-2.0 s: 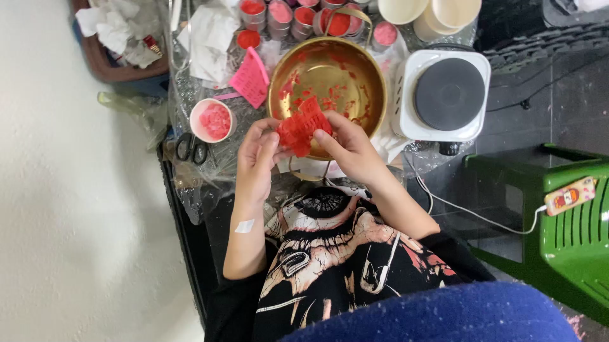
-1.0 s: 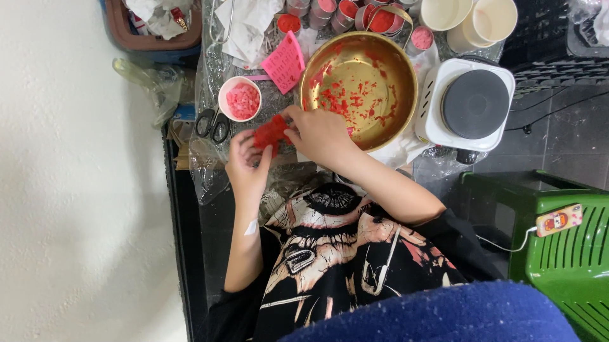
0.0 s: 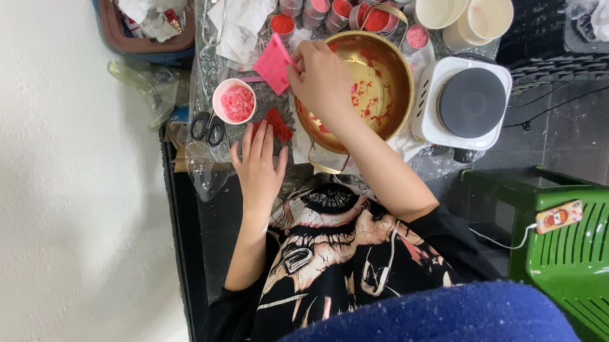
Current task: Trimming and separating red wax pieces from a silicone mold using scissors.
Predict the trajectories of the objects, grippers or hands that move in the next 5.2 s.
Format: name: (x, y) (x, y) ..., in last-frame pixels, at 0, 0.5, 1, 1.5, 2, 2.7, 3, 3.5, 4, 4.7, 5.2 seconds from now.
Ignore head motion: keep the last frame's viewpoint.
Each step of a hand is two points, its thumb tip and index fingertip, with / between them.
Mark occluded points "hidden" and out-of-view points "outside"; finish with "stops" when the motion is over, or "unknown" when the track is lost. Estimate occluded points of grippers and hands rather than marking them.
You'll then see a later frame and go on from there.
pink silicone mold: (274, 64) (311, 77) (338, 131) (330, 130) (330, 133) (332, 134) (329, 134) (338, 134) (334, 135) (313, 143) (342, 121)
small red wax piece: hidden hidden hidden hidden hidden hidden (361, 114) (358, 124) (350, 124) (314, 126) hidden
left hand: (284, 149)/(268, 127) (293, 115)/(273, 86) (339, 132)/(338, 116) (332, 125)/(327, 111) (336, 126)/(330, 113) (342, 131)/(335, 118) (334, 127)/(324, 113) (349, 127)/(350, 116) (344, 124)/(339, 118) (311, 130)/(311, 125) (265, 145)/(266, 146)
right hand: (292, 67)/(299, 63) (346, 82)/(340, 78) (375, 117)/(358, 116) (363, 127)/(370, 111) (359, 127)/(361, 109) (360, 124)/(364, 108) (368, 119)/(366, 113) (360, 129)/(359, 122) (354, 129)/(357, 120) (335, 139)/(333, 131) (362, 121)/(361, 114)

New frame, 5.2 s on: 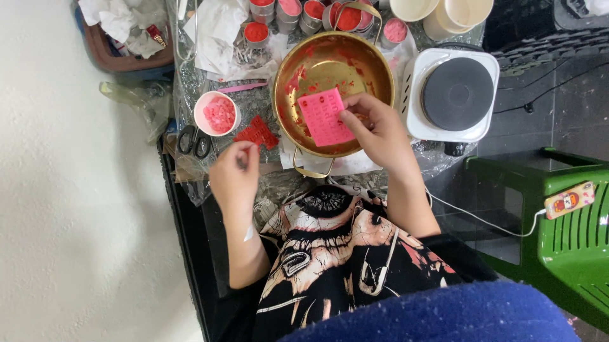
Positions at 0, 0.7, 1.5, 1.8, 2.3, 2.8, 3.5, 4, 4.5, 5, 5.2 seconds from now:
pink silicone mold: (325, 117) (318, 127) (335, 128) (339, 129) (336, 130) (337, 127) (336, 130) (333, 127) (333, 127) (330, 114) (330, 114)
left hand: (253, 147)/(254, 149) (282, 130)/(272, 104) (325, 121)/(325, 103) (329, 123)/(326, 103) (326, 117)/(322, 102) (326, 115)/(324, 98) (326, 116)/(322, 102) (321, 113)/(317, 102) (303, 109)/(304, 105) (209, 115)/(205, 111) (214, 118)/(208, 115)
right hand: (344, 116)/(342, 109) (338, 126)/(335, 119) (338, 118)/(333, 110) (338, 121)/(334, 111) (336, 122)/(332, 114) (336, 119)/(332, 111) (335, 118)/(329, 107) (330, 119)/(328, 110) (333, 118)/(331, 111) (345, 108)/(338, 102) (346, 108)/(340, 102)

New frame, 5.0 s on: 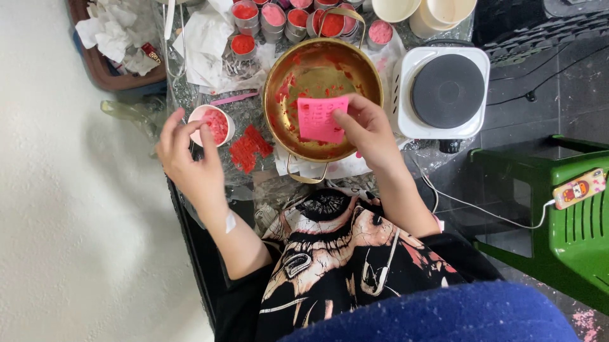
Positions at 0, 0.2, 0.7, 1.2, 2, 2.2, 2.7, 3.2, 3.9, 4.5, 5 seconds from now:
pink silicone mold: (323, 119) (323, 119) (321, 132) (332, 137) (333, 134) (335, 139) (335, 139) (333, 131) (334, 136) (336, 142) (337, 142)
left hand: (204, 127)/(200, 123) (211, 129)/(204, 127) (309, 132)/(299, 106) (321, 132)/(320, 108) (319, 126)/(318, 108) (321, 126)/(317, 105) (318, 119)/(312, 111) (302, 123)/(305, 121) (295, 121)/(302, 120) (322, 132)/(318, 121) (320, 135)/(318, 123)
right hand: (337, 112)/(330, 106) (338, 112)/(332, 106) (328, 133)/(328, 119) (329, 130)/(327, 123) (326, 133)/(326, 120) (329, 130)/(327, 121) (325, 128)/(325, 126) (331, 123)/(326, 116) (328, 123)/(328, 121) (330, 125)/(327, 123) (327, 130)/(326, 129)

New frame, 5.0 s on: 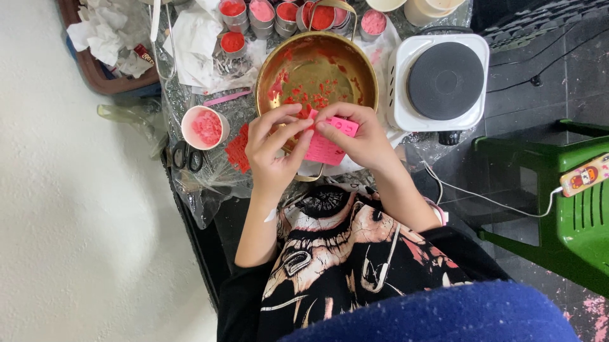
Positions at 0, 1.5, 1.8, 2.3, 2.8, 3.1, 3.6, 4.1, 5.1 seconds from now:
pink silicone mold: (330, 139) (306, 110) (293, 108) (297, 112) (292, 111) (298, 112) (300, 115) (303, 118) (288, 108)
small red wax piece: hidden hidden hidden hidden hidden hidden (320, 112) (322, 117) (318, 125)
left hand: (311, 132)/(308, 121) (307, 126)/(285, 102) (301, 124)/(287, 110) (307, 129)/(293, 112) (307, 129)/(290, 110) (308, 127)/(297, 115) (314, 131)/(302, 110) (311, 130)/(305, 125) (313, 127)/(308, 122)
right hand: (320, 127)/(319, 125) (338, 103)/(340, 85) (325, 121)/(322, 104) (326, 121)/(325, 110) (320, 117)/(323, 104) (321, 116)/(325, 107) (319, 117)/(323, 102) (326, 119)/(327, 109) (324, 126)/(322, 119)

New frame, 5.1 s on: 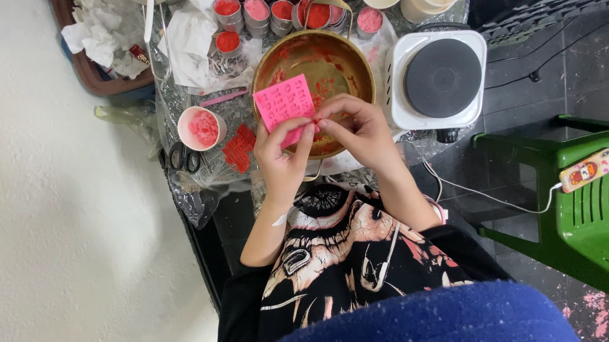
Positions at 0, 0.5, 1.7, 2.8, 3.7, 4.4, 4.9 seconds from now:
pink silicone mold: (285, 107) (285, 108) (299, 106) (300, 135) (219, 70) (222, 74) (222, 74)
small red wax piece: (316, 123) (314, 124) (267, 121) hidden hidden hidden hidden
left hand: (311, 126)/(305, 121) (309, 127)/(303, 122) (266, 126)/(262, 122) (283, 147)/(270, 120) (208, 82)/(185, 52) (242, 149)/(237, 142) (271, 144)/(272, 139)
right hand: (322, 124)/(320, 118) (320, 125)/(317, 117) (325, 117)/(323, 108) (320, 126)/(314, 122) (336, 111)/(329, 82) (315, 106)/(300, 85) (313, 105)/(308, 84)

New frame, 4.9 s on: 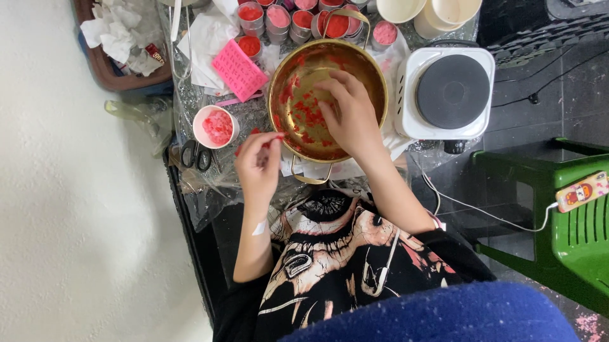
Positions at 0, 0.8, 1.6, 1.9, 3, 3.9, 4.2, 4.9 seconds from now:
red wax strip: (274, 139) (307, 114) (307, 111) (305, 110) (308, 119) (318, 129) (313, 129) hidden
left hand: (279, 141)/(281, 136) (314, 133)/(311, 122) (312, 128)/(309, 121) (311, 126)/(307, 121) (301, 123)/(308, 118) (316, 131)/(314, 123) (309, 133)/(305, 128) (209, 139)/(204, 128)
right hand: (322, 104)/(320, 84) (322, 128)/(321, 113) (321, 129)/(321, 107) (321, 130)/(318, 108) (319, 123)/(323, 115) (320, 132)/(325, 129) (315, 132)/(316, 127) (323, 119)/(324, 109)

